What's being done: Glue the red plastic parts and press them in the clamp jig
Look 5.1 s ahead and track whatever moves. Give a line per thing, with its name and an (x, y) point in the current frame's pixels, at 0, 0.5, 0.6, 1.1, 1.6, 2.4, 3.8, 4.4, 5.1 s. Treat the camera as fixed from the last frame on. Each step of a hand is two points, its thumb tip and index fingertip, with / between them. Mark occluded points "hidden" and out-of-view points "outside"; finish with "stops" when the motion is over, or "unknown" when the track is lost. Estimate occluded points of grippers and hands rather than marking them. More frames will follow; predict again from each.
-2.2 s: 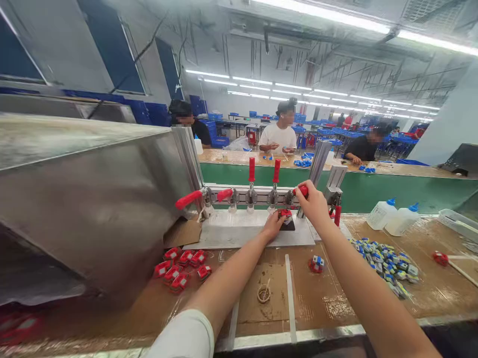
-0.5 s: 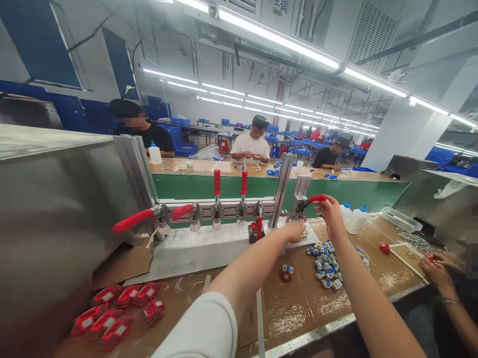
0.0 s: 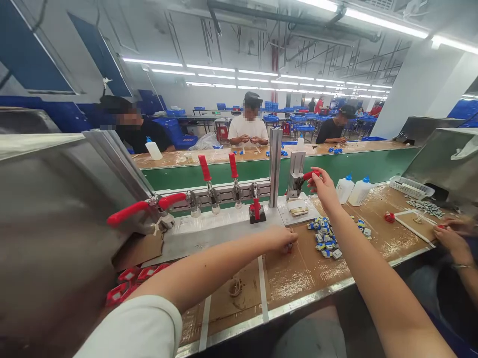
red-handled toggle clamp: (311, 175) (310, 174) (309, 174) (309, 181) (308, 194) (302, 198) stops
red plastic housing: (288, 246) (298, 211) (296, 206) (295, 195) (296, 196) stops
red plastic housing: hidden hidden hidden hidden hidden (172, 286) (232, 257) stops
thin glue applicator stick: hidden hidden hidden hidden hidden (237, 282) (239, 255) stops
left hand: (284, 253)/(291, 246) (299, 223)/(300, 213) (299, 213)/(297, 203) (300, 202)/(297, 194) (300, 202)/(295, 190) (174, 295)/(175, 281) (236, 265)/(236, 246) stops
right hand: (312, 172)/(310, 168) (311, 170)/(310, 170) (311, 170)/(310, 170) (311, 179)/(312, 181) (307, 197)/(305, 199) (232, 274)/(250, 274) (242, 247)/(255, 252) (239, 258)/(253, 261) (239, 247)/(252, 254)

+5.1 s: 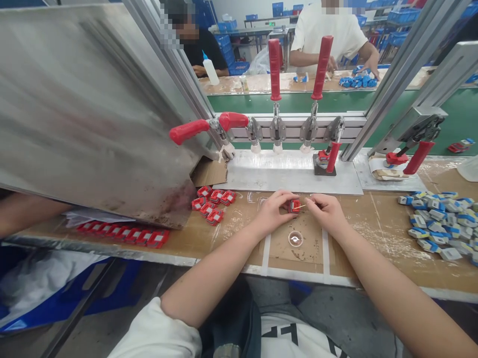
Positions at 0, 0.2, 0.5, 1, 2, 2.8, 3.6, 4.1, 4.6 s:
red plastic housing: hidden hidden hidden hidden (286, 215) (287, 216) (287, 216) (286, 216) (283, 206)
thin glue applicator stick: (302, 206) (301, 208) (306, 208) (297, 234) (298, 211) (297, 235) (295, 214) (299, 214) (299, 235)
left hand: (297, 214)/(300, 200) (295, 214)/(300, 199) (297, 211)/(297, 196) (233, 203)/(226, 199) (290, 223)/(292, 213) (290, 223)/(292, 213) (291, 223)/(291, 214) (291, 223)/(292, 214) (288, 212)/(286, 201)
right hand: (305, 200)/(319, 212) (306, 202)/(319, 213) (307, 211)/(323, 220) (300, 230)/(316, 234) (302, 205)/(318, 216) (299, 232)/(317, 233) (297, 207)/(313, 219) (305, 208)/(322, 219) (381, 193)/(381, 202)

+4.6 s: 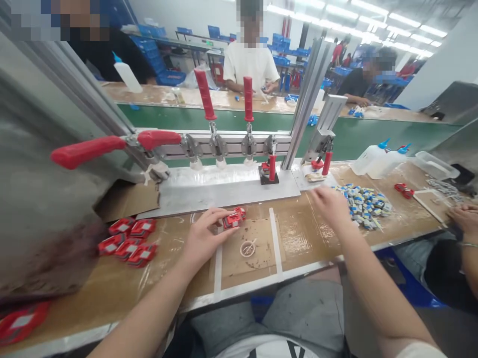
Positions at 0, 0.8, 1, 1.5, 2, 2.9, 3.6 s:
red plastic housing: (240, 213) (240, 213) (264, 211) (261, 210) (260, 209) (262, 207) (258, 209)
red plastic housing: (231, 221) (261, 206) hidden hidden hidden hidden (235, 216)
small blue and white insert: hidden (293, 205) (276, 203) (281, 210) (276, 212) (261, 203) (259, 204)
left hand: (236, 225)/(234, 215) (264, 217)/(265, 198) (264, 218)/(263, 198) (263, 215)/(262, 196) (261, 215)/(261, 195) (261, 215)/(262, 197) (242, 206)/(243, 190)
right hand: (308, 192)/(311, 198) (296, 206)/(289, 203) (281, 207)/(273, 203) (282, 210)/(279, 208) (280, 216)/(278, 212) (264, 209)/(266, 200) (332, 199)/(332, 198)

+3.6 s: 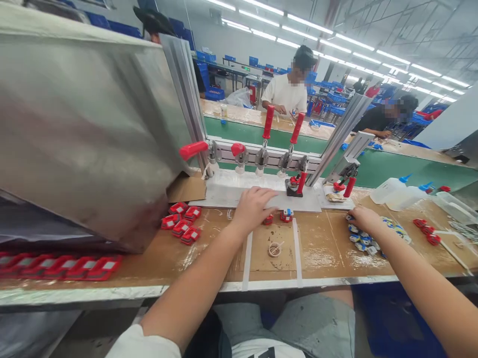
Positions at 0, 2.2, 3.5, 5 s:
red-handled toggle clamp: (301, 183) (303, 182) (317, 158) (318, 134)
red-handled toggle clamp: (350, 187) (350, 187) (368, 145) (371, 144)
small blue and white insert: (350, 217) hidden (273, 214) (272, 216)
left hand: (275, 210)/(278, 196) (269, 211)/(265, 205) (332, 161)/(324, 156) (272, 225)/(270, 216)
right hand: (350, 220)/(350, 219) (316, 178)/(310, 185) (383, 145)/(379, 145) (283, 225)/(283, 215)

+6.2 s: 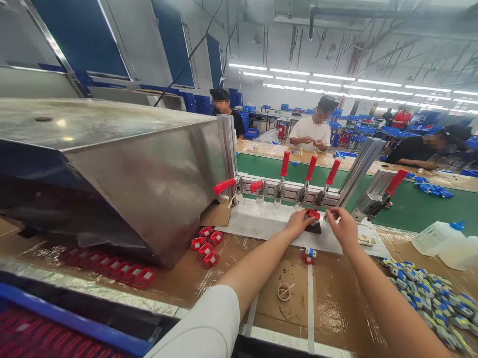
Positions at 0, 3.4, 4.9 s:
red-handled toggle clamp: (396, 182) (402, 188) (410, 206)
red plastic housing: (309, 257) (362, 255) (363, 222)
left hand: (315, 220)/(314, 214) (361, 264)/(362, 252) (371, 229)/(364, 220)
right hand: (323, 216)/(325, 215) (395, 180)/(395, 188) (405, 201)/(398, 204)

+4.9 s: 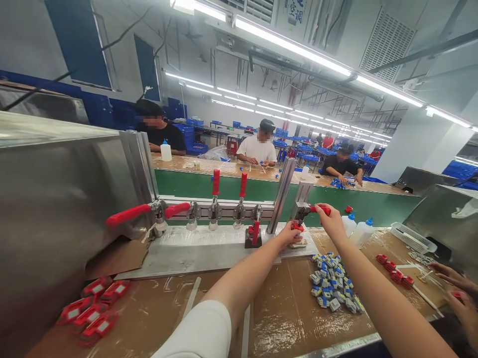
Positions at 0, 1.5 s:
red-handled toggle clamp: (321, 209) (313, 230)

